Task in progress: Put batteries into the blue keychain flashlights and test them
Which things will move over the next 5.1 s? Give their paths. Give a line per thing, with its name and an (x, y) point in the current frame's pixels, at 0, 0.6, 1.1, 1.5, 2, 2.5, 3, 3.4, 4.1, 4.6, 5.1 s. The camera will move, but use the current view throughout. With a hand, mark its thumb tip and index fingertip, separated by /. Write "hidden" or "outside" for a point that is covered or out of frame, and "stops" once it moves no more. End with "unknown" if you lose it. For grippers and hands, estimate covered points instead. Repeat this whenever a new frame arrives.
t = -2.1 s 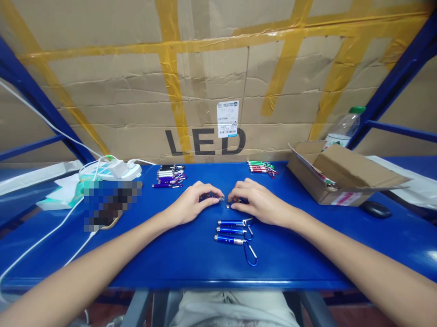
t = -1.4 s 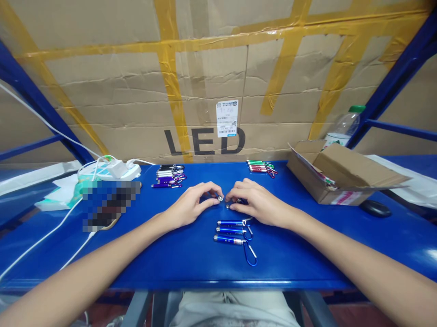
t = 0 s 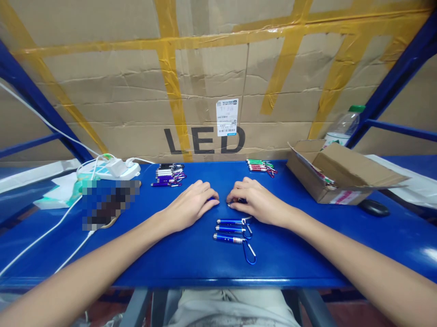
blue flashlight body: (213, 195) (211, 193) (210, 192) (211, 192) (212, 188) (212, 191) (214, 190) (215, 191) (218, 187) (217, 188) (222, 195)
left hand: (220, 202)/(219, 201) (221, 198)/(215, 201) (220, 196)/(216, 197) (220, 194)/(219, 197) (214, 180)/(218, 181) (220, 197)/(216, 187) (219, 194)/(218, 187) (220, 193)/(220, 187) (215, 182)/(213, 179) (217, 181)/(214, 183) (226, 200)/(227, 193)
right hand: (229, 205)/(228, 206) (229, 204)/(228, 205) (229, 204)/(228, 205) (229, 205)/(227, 205) (229, 206)/(228, 205) (229, 206)/(227, 204) (228, 206)/(227, 205) (228, 207)/(227, 204) (231, 193)/(231, 193) (232, 193)/(224, 192) (230, 198)/(228, 196)

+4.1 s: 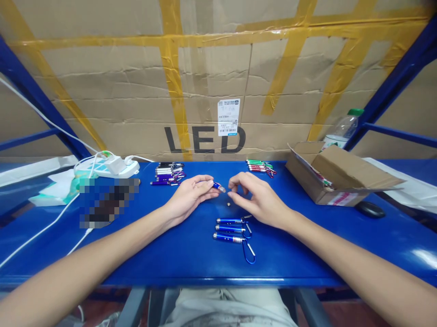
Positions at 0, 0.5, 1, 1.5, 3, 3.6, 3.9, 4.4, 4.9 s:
blue flashlight body: (218, 186) (218, 187) (223, 194) (219, 194) (213, 189) (212, 188) (213, 191) (219, 196) (221, 201)
silver button battery: (229, 205) (229, 205) (229, 205) (229, 205) (229, 205) (228, 200) (227, 197) (227, 193) (226, 197)
left hand: (215, 181)/(214, 178) (218, 180)/(214, 182) (227, 199)/(227, 193) (223, 197)/(221, 192) (210, 187)/(215, 187) (216, 193)/(216, 190) (219, 196)/(219, 192) (224, 203)/(224, 198) (226, 206)/(227, 204)
right hand: (232, 192)/(232, 193) (233, 193)/(225, 191) (231, 197)/(228, 196) (231, 201)/(223, 196) (233, 191)/(231, 188) (228, 204)/(226, 203) (229, 205)/(232, 208) (229, 192)/(231, 192) (223, 202)/(230, 203)

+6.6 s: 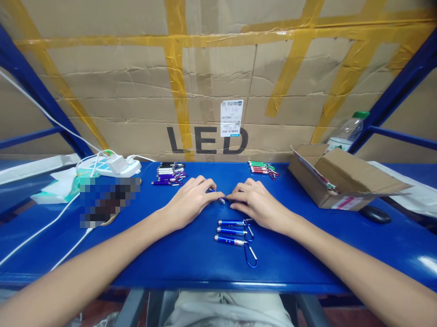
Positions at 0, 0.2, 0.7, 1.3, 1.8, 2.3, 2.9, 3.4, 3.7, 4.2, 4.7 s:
blue flashlight body: (221, 200) (218, 191) (217, 186) (220, 196) (223, 199) (223, 199) (222, 200) (223, 201) (220, 193) (221, 192) (224, 197)
left hand: (217, 198)/(225, 196) (216, 192)/(221, 189) (218, 190)/(219, 187) (223, 202)/(222, 196) (229, 207)/(228, 201) (229, 207)/(228, 203) (225, 203)/(227, 200) (220, 200)/(227, 198) (217, 192)/(224, 191) (225, 200)/(220, 194) (228, 208)/(226, 200)
right hand: (230, 205)/(225, 202) (228, 205)/(222, 200) (226, 208)/(226, 209) (229, 205)/(231, 207) (229, 198)/(225, 196) (231, 200)/(224, 200) (234, 193)/(229, 192) (235, 188)/(232, 191) (231, 202)/(229, 203) (230, 207)/(231, 209) (230, 196)/(228, 196)

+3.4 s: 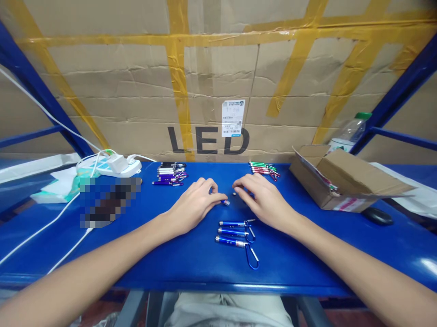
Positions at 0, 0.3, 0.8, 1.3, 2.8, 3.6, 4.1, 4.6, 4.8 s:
blue flashlight body: (224, 202) (221, 194) (222, 193) (225, 198) stops
left hand: (222, 201)/(229, 199) (218, 193)/(225, 192) (226, 201)/(222, 194) (230, 208)/(228, 201) (230, 210)/(228, 203) (226, 203)/(228, 201) stops
right hand: (237, 188)/(234, 191) (232, 203)/(231, 203) (231, 208)/(233, 210) (231, 196)/(230, 197) (227, 201)/(229, 199) (237, 187)/(236, 191) (237, 189)/(234, 192) stops

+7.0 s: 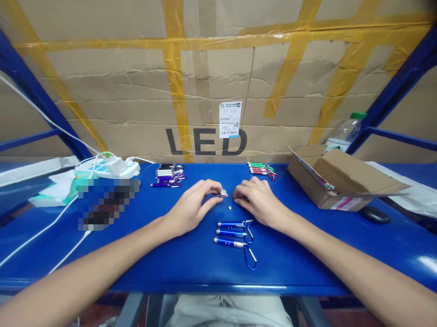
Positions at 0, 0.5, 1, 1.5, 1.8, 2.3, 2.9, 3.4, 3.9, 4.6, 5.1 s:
blue flashlight body: (222, 193) (221, 191) (221, 192) (219, 190) (220, 197) (223, 203) (222, 201) (217, 190) (220, 193) (222, 198) (222, 203)
left hand: (221, 199)/(222, 192) (220, 198)/(222, 193) (220, 197)/(222, 192) (222, 198)/(221, 193) (223, 205)/(223, 199) (228, 210)/(227, 206) (226, 206)/(227, 202) (220, 196)/(220, 190) (223, 200)/(222, 194) (223, 204)/(224, 199) (225, 209)/(226, 205)
right hand: (237, 198)/(237, 201) (235, 198)/(236, 202) (235, 200)/(237, 205) (235, 209)/(238, 209) (235, 204)/(237, 207) (231, 203)/(230, 203) (233, 198)/(231, 193) (229, 207)/(225, 206) (231, 204)/(234, 211) (234, 206)/(236, 206) (229, 205)/(231, 205)

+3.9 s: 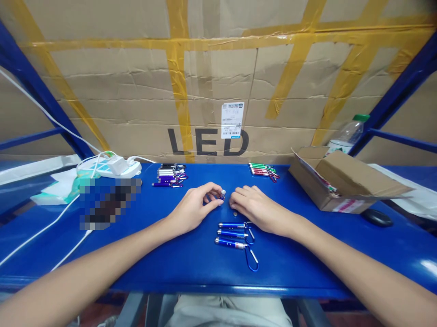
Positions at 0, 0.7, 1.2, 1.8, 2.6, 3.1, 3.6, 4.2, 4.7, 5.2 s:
blue flashlight body: (222, 193) (224, 198) (224, 204) (217, 190) (224, 196) (225, 198) (225, 199) (225, 200) stops
left hand: (224, 201)/(224, 195) (224, 205)/(226, 200) (226, 209)/(227, 206) (219, 197)/(220, 192) (223, 203)/(225, 198) (226, 204)/(227, 198) (228, 206)/(229, 199) (228, 204)/(227, 202) stops
right hand: (232, 204)/(236, 212) (236, 207)/(238, 207) (231, 206)/(232, 205) (234, 204)/(220, 200) (234, 199)/(235, 201) stops

